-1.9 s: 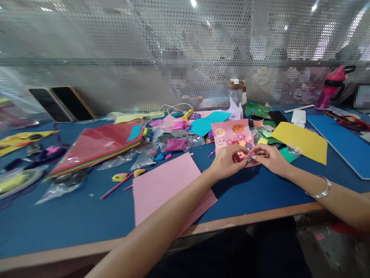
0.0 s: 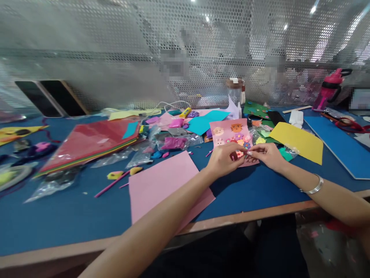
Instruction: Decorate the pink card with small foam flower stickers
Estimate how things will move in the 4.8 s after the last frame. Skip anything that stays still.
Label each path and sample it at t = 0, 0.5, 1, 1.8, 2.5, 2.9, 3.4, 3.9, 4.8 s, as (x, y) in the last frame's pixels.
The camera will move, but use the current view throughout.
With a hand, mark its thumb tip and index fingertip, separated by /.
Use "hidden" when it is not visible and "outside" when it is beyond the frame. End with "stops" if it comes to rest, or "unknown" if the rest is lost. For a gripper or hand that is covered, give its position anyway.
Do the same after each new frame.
small pink foam flower sticker: (246, 151) (247, 144) (247, 152) (245, 154) (244, 155) (244, 155) (245, 155) (244, 156) (236, 158)
left hand: (242, 156)/(246, 152) (237, 148)/(237, 145) (245, 154)/(246, 149) (236, 160)/(243, 156) (234, 160)/(236, 159) (233, 159)/(237, 161) (231, 160)/(237, 161) (232, 160)/(235, 160) (232, 160)/(233, 162)
right hand: (247, 153)/(246, 153) (252, 144)/(253, 144) (246, 151)/(246, 149) (246, 154)/(247, 154) (246, 156)/(247, 155) (246, 156)/(246, 155) (246, 155)/(247, 156) (248, 156)/(247, 156) (242, 163)/(235, 158)

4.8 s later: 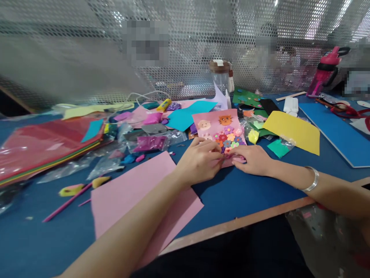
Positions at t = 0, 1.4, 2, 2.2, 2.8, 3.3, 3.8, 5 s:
left hand: (223, 158)/(224, 160) (225, 158)/(225, 160) (229, 158)/(225, 159) (230, 159)/(226, 160) (231, 158)/(225, 161) (226, 154)/(224, 156) (229, 157)/(227, 157) (225, 159)/(228, 162)
right hand: (235, 161)/(227, 155) (237, 153)/(233, 152) (238, 155)/(235, 155) (238, 158)/(235, 157) stops

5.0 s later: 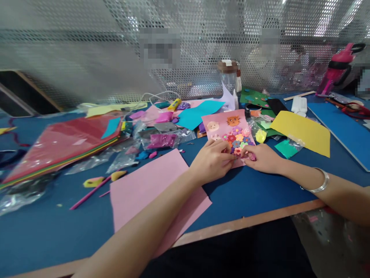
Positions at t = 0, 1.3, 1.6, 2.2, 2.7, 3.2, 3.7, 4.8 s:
left hand: (233, 158)/(235, 161) (229, 162)/(235, 163) (233, 160)/(237, 157) (236, 154)/(230, 155) (235, 153)/(232, 154) (243, 157)/(243, 153) (240, 153)/(239, 153) (237, 148)/(239, 146)
right hand: (245, 159)/(242, 157) (246, 159)/(242, 157) (245, 160)/(242, 156) (241, 159)/(242, 154) (244, 154)/(246, 156) (245, 144)/(248, 150) (247, 150)/(247, 153) (242, 144)/(244, 151)

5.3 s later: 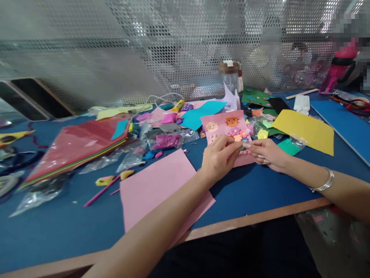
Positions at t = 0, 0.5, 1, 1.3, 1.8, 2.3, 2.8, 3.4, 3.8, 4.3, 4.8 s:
left hand: (240, 147)/(243, 144) (239, 156)/(240, 155) (238, 154)/(240, 154) (237, 153)/(239, 153) (237, 151)/(238, 152) (233, 152)/(238, 153) (232, 147)/(234, 146) (221, 139)/(229, 133) (208, 127)/(213, 132) (202, 126)/(201, 139) (219, 142)/(221, 139)
right hand: (243, 145)/(249, 154) (259, 135)/(254, 131) (252, 148)/(244, 147) (250, 154)/(243, 155) (246, 158)/(240, 151) (244, 161)/(245, 156) (244, 160)/(241, 153) (245, 160)/(239, 153) (244, 162)/(239, 160) (245, 164)/(239, 162) (244, 163)/(239, 158)

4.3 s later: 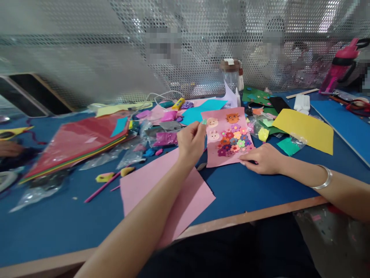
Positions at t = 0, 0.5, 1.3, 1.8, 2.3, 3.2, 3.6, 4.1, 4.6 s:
left hand: (203, 124)/(201, 137) (219, 140)/(221, 137) (227, 150)/(225, 149) (228, 152)/(226, 151) (228, 153)/(225, 151) (228, 154)/(226, 153) (230, 154)/(226, 153) (231, 151)/(224, 151) (231, 150)/(221, 151)

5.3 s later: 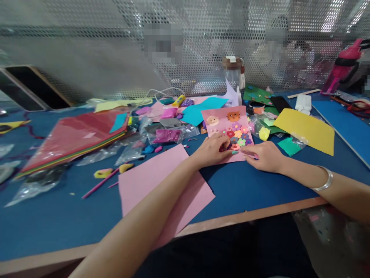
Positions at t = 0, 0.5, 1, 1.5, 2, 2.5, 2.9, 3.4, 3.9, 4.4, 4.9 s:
left hand: (234, 150)/(223, 150) (236, 150)/(237, 148) (237, 151)/(235, 150) (238, 149)/(234, 150) (237, 149)/(233, 150) (239, 150)/(234, 151) (234, 143)/(233, 144) (205, 127)/(208, 127) (236, 143)/(237, 136) (243, 145)/(245, 140) (240, 144)/(239, 150)
right hand: (247, 156)/(240, 151) (247, 153)/(241, 144) (244, 155)/(241, 146) (244, 158)/(241, 146) (245, 157)/(240, 146) (244, 157)/(238, 143) (243, 157)/(238, 144) (245, 156)/(240, 146) (249, 136)/(244, 132) (245, 139)/(242, 128) (243, 147)/(243, 152)

